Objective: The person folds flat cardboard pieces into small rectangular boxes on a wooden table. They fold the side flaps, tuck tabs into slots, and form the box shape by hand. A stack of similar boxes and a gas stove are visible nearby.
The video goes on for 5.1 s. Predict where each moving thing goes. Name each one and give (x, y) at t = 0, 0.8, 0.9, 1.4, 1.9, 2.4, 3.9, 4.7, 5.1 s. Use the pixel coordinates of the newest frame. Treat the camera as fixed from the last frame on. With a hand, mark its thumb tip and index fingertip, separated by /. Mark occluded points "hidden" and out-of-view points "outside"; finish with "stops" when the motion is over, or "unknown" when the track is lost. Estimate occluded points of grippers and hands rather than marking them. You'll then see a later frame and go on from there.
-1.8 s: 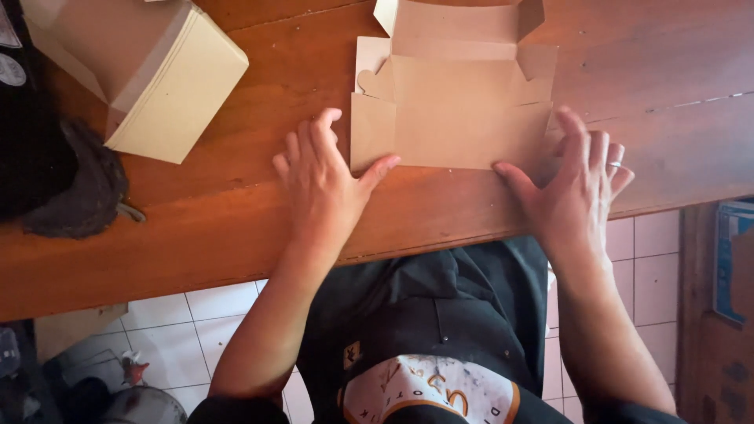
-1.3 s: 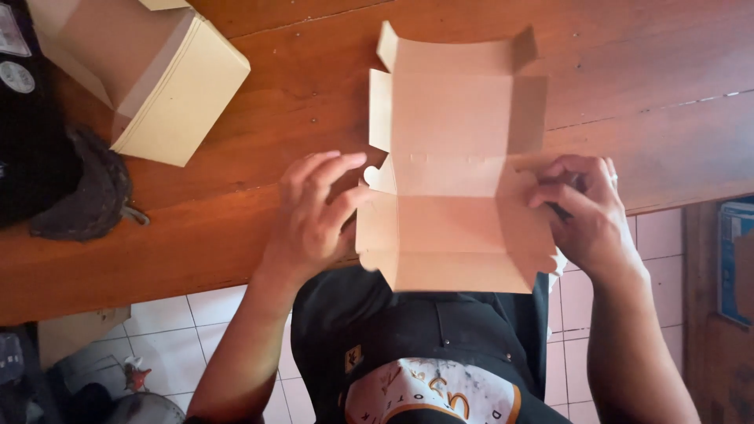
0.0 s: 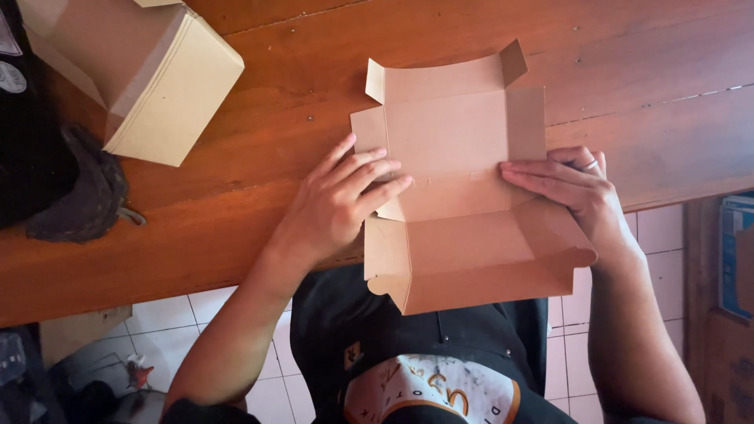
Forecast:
brown cardboard folding box: (454, 183) (459, 99) (460, 97) (453, 99) (453, 101) (431, 173) (432, 206) (434, 204) (433, 164)
left hand: (371, 183)/(407, 178) (449, 155)/(377, 102) (447, 150)/(396, 103) (412, 154)/(350, 111) (383, 177)/(300, 114) (315, 159)/(332, 163) (404, 162)/(411, 129) (361, 161)/(331, 130) (338, 142)/(322, 117)
right hand: (534, 191)/(507, 172) (451, 161)/(540, 146) (452, 161)/(542, 144) (489, 157)/(566, 93) (516, 175)/(542, 122) (516, 182)/(497, 180) (455, 142)/(450, 114) (498, 136)/(535, 77) (543, 101)/(569, 128)

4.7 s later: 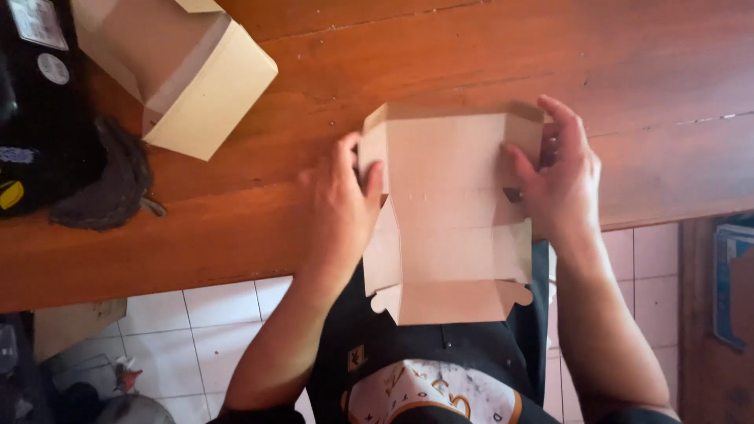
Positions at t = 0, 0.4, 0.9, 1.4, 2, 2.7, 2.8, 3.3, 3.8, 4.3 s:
brown cardboard folding box: (449, 212) (454, 173) (462, 111) (468, 115) (398, 157) (395, 167) (396, 164) (387, 134) (386, 140) (409, 197)
left hand: (382, 167)/(357, 137) (370, 146)/(356, 122) (491, 236)/(471, 171) (447, 197)/(445, 193) (421, 200)/(417, 192) (419, 205)/(423, 189) (420, 210)/(421, 183) (417, 184)/(406, 139) (434, 190)/(423, 144) (470, 205)/(481, 201)
right hand: (512, 152)/(549, 99) (557, 121)/(580, 147) (557, 127)/(562, 123) (468, 192)/(502, 139) (442, 213)/(428, 201) (455, 208)/(435, 202) (443, 203)/(442, 196) (413, 275)/(431, 173) (479, 262)/(467, 208) (508, 197)/(521, 192)

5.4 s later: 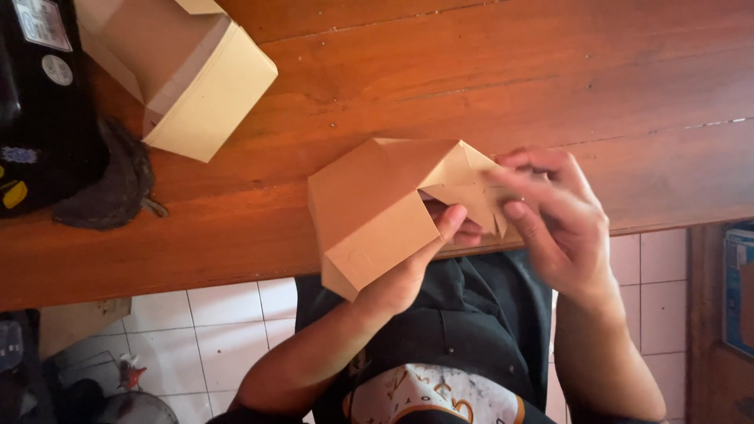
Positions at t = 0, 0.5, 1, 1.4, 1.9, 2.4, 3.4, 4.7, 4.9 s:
brown cardboard folding box: (403, 200) (363, 221) (507, 248) (481, 229) (431, 226) (423, 221) (454, 238) stops
left hand: (459, 208)/(473, 202) (464, 215)/(452, 192) (421, 194)/(448, 181) (424, 193)/(433, 169) (428, 201)/(431, 174) (427, 195)/(424, 189) (465, 233)/(469, 227) (474, 265)/(482, 240) (475, 268)/(484, 245)
right hand: (514, 201)/(493, 170) (505, 213)/(517, 200) (576, 194)/(560, 132) (554, 182)/(565, 166) (490, 212)/(455, 193) (465, 240)/(462, 178) (483, 226)/(495, 211) (496, 242)/(505, 222) (508, 232)/(507, 230)

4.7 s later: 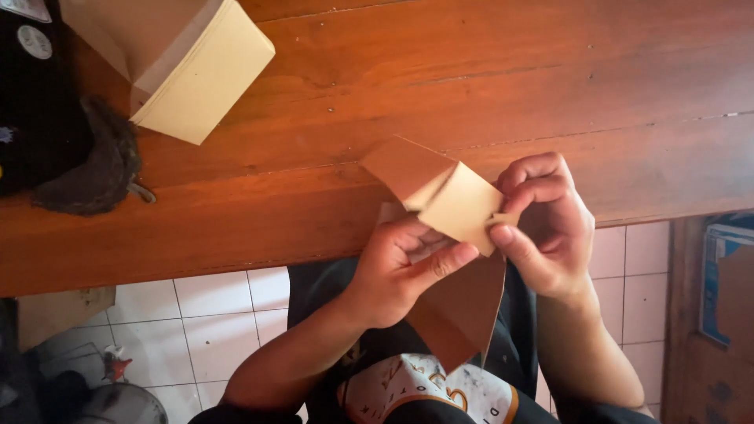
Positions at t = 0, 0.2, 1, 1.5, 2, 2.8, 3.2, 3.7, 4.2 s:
brown cardboard folding box: (448, 230) (448, 225) (448, 216) (398, 157) (405, 116) (402, 87) (408, 85) (402, 87) (402, 99)
left hand: (475, 251)/(483, 226) (475, 254)/(484, 231) (485, 243)/(484, 230) (494, 239)/(487, 204) (416, 199)/(420, 205) (470, 143)/(462, 165) (473, 136)/(462, 160) (489, 133)/(452, 161) (509, 162)/(495, 175)
right hand: (497, 228)/(506, 209) (509, 218)/(508, 217) (493, 218)/(494, 203) (503, 257)/(523, 190) (503, 194)/(462, 165) (506, 174)/(526, 149) (524, 166)/(499, 168) (507, 178)/(498, 169) (496, 171)/(541, 159)

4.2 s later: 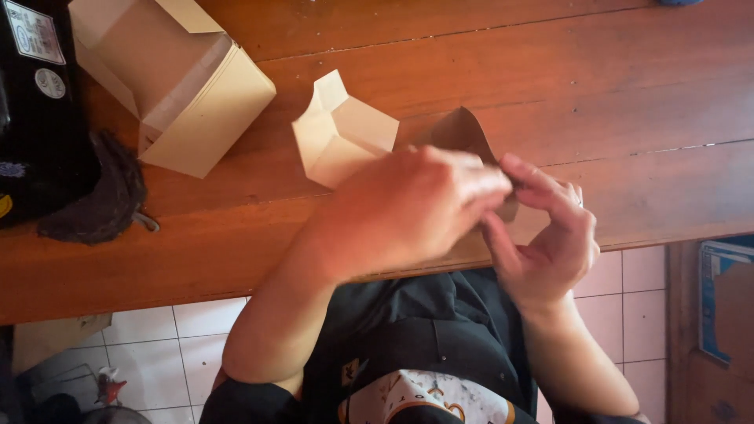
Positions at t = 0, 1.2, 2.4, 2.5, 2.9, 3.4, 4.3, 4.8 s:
brown cardboard folding box: (395, 141) (468, 183) (389, 197) (389, 197) (386, 210) (384, 204) (465, 222) (484, 214)
left hand: (495, 203)/(483, 213) (375, 213)/(397, 210) (456, 244)/(447, 231) (453, 250)/(443, 232) (459, 254)/(449, 237) (444, 247)/(450, 232) (400, 224)/(402, 204) (431, 244)/(425, 212)
right hand: (484, 207)/(526, 198) (563, 185)/(583, 208) (465, 233)/(474, 229) (459, 241)/(469, 234) (468, 248)/(479, 240) (458, 232)/(466, 233) (532, 182)/(539, 180) (468, 239)/(469, 250)

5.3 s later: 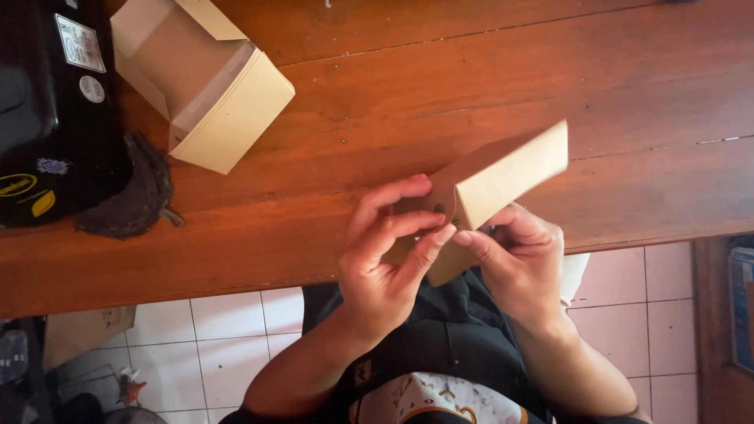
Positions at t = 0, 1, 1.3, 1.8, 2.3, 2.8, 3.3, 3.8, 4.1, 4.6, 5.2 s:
brown cardboard folding box: (483, 194) (501, 189) (514, 214) (497, 211) (436, 212) (434, 200) (431, 189) stops
left hand: (441, 229)/(439, 217) (449, 246)/(450, 232) (487, 278)/(437, 212) (456, 240)/(445, 189) (343, 177)/(347, 125) (360, 155)/(361, 115) (360, 161)/(367, 119) (382, 170)/(388, 126) (387, 170)/(386, 124) (391, 165)/(392, 117) (400, 153)/(398, 105)
right hand: (457, 234)/(471, 232) (477, 233)/(482, 231) (474, 237)/(482, 255) (455, 233)/(458, 227) (519, 243)/(508, 251) (479, 154)/(484, 120) (496, 129)/(479, 108) (467, 156)/(455, 121) (469, 155)/(461, 121) (463, 150)/(450, 114) (454, 143)/(441, 102)

